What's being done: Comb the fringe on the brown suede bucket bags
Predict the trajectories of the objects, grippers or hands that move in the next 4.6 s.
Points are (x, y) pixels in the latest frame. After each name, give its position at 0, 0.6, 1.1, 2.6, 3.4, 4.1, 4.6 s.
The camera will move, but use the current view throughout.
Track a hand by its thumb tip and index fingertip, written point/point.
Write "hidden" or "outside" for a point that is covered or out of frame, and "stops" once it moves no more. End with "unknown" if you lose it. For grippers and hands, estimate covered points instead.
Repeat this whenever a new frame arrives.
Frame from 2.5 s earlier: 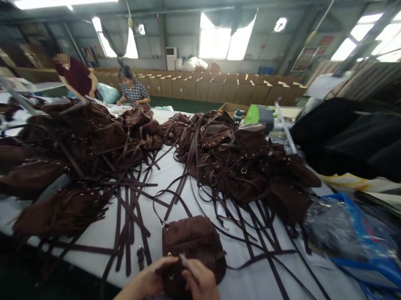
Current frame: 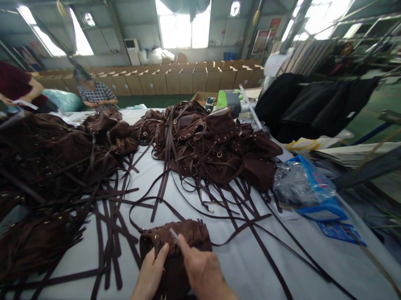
brown suede fringed bucket bag: (175, 257) (177, 253) (179, 253) (178, 265) (172, 265) (167, 275) (172, 272)
small pale comb: hidden (189, 228) hidden (172, 255) (193, 269) (192, 255) (202, 236)
left hand: (167, 241)/(170, 243) (170, 247)/(171, 241) (172, 246)/(172, 241) (168, 248)/(170, 246) (163, 259)/(161, 247) (163, 275)/(164, 264) (163, 270)/(165, 257)

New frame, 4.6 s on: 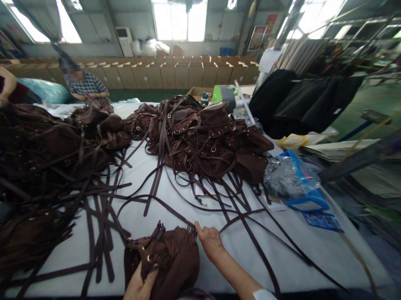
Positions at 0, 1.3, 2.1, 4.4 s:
brown suede fringed bucket bag: (164, 262) (174, 255) (180, 251) (168, 259)
small pale comb: (195, 227) (201, 206) (194, 249) (212, 234)
left hand: (155, 260)/(158, 248) (196, 261)/(194, 263) (164, 247)/(164, 248) (159, 260)/(160, 257)
right hand: (205, 231)/(197, 223) (206, 217)/(200, 208) (214, 258)/(200, 246) (231, 250)/(219, 233)

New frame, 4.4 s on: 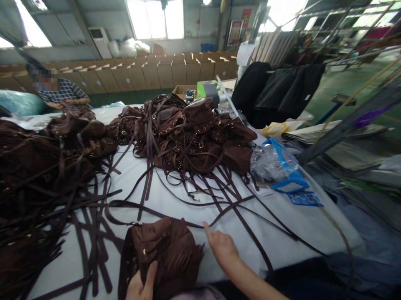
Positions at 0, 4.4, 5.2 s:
brown suede fringed bucket bag: (163, 258) (165, 247) (171, 243)
small pale comb: (206, 227) (207, 211) (159, 243)
left hand: (153, 261)/(155, 258) (142, 246)/(153, 242) (150, 239)/(159, 236)
right hand: (224, 239)/(212, 225) (218, 229)/(209, 213) (188, 253)/(171, 236)

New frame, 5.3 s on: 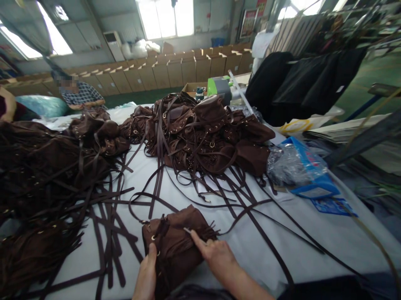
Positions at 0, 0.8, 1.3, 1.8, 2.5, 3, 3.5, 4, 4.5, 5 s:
brown suede fringed bucket bag: (177, 247) (175, 250) (169, 253) (176, 256) (181, 258) (173, 256) (171, 254) (176, 251) (174, 254) (182, 255)
small pale comb: (189, 232) (202, 221) (189, 244) (210, 222) (199, 225) (180, 227) (174, 221) (210, 209) (177, 231) (194, 192)
left hand: (158, 241)/(167, 239) (156, 246)/(163, 245) (144, 245)/(154, 246) (156, 256)/(158, 253) (173, 246)/(176, 236) (162, 242)/(171, 241) (161, 247)/(169, 241) (154, 248)/(164, 247) (166, 250)/(171, 247) (173, 263)/(177, 254)
right hand: (209, 250)/(191, 233) (227, 238)/(211, 220) (210, 252)/(192, 240) (218, 233)/(212, 221) (202, 234)/(198, 227) (199, 228)/(183, 220) (194, 229)/(181, 214) (221, 217)/(211, 206) (191, 241)/(179, 228) (203, 206)/(197, 197)

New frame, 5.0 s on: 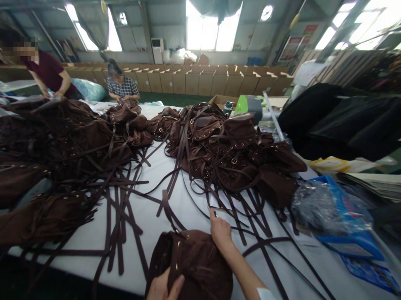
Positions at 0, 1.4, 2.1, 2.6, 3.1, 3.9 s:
brown suede fringed bucket bag: (191, 267) (179, 270) (183, 267) (193, 266) (195, 269) (187, 269)
small pale comb: (209, 204) (197, 237) (189, 229) (214, 211) (225, 221) (245, 221)
left hand: (183, 273)/(185, 263) (173, 255)/(173, 252) (183, 260)/(185, 254) (185, 260)/(185, 257) (188, 271)/(187, 266) (168, 260)/(166, 263)
right hand: (216, 221)/(210, 210) (203, 230)/(198, 233) (198, 241)/(193, 229) (218, 220)/(214, 222) (228, 232)/(227, 222) (258, 243)/(248, 226)

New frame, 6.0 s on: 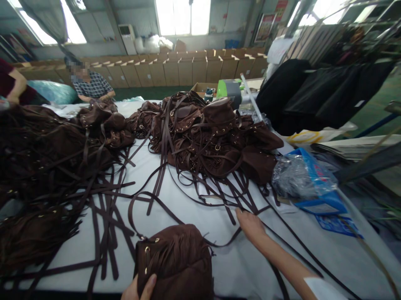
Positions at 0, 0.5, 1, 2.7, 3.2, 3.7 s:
small pale comb: (237, 209) (199, 233) (210, 222) (245, 211) (192, 243) (166, 250)
right hand: (239, 217)/(233, 213) (219, 241)/(203, 231) (236, 241)/(217, 224) (259, 233)/(245, 213) (219, 257)/(195, 239) (195, 265)/(178, 244)

